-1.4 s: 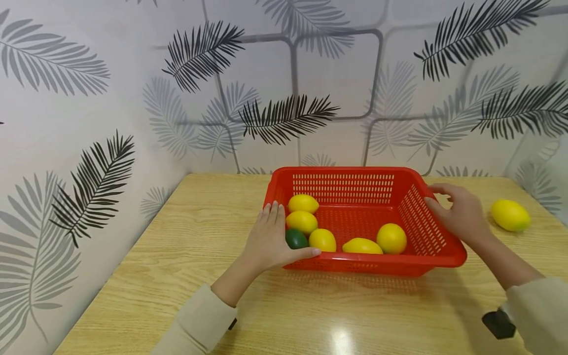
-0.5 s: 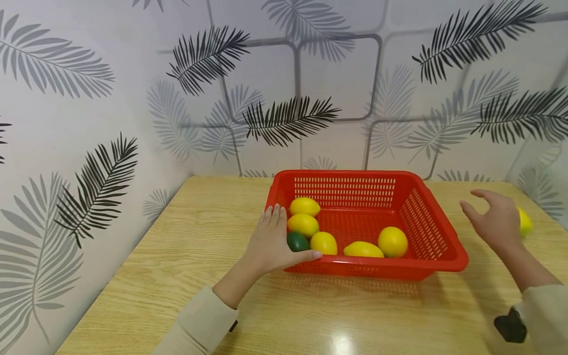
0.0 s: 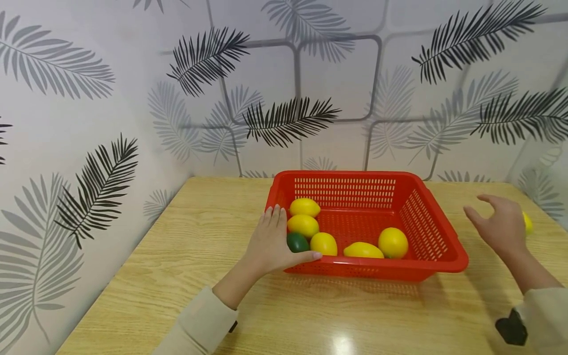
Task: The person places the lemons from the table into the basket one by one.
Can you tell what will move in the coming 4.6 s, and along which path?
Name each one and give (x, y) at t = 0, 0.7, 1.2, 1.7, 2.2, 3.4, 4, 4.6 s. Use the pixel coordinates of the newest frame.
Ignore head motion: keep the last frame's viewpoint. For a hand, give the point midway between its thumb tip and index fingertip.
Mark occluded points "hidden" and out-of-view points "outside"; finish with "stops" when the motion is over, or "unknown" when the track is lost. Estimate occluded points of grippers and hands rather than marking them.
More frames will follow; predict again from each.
yellow lemon: (525, 223) (525, 223) (525, 223) (525, 223) (525, 223) (504, 215) (507, 216) (499, 217)
right hand: (461, 200) (471, 203) (479, 205) (484, 204) (489, 205) (494, 206) (498, 213) (488, 214)

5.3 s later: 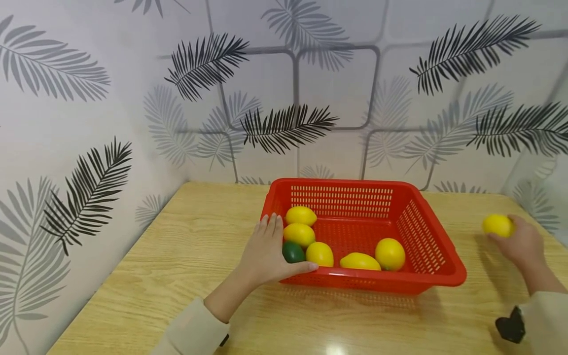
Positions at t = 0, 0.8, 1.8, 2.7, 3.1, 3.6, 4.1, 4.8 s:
yellow lemon: (500, 227) (484, 218) (473, 204) (452, 193) (442, 187) (419, 189) (401, 199) (391, 217)
right hand: (486, 222) (468, 212) (456, 198) (438, 189) (427, 184) (407, 187) (389, 196) (381, 214)

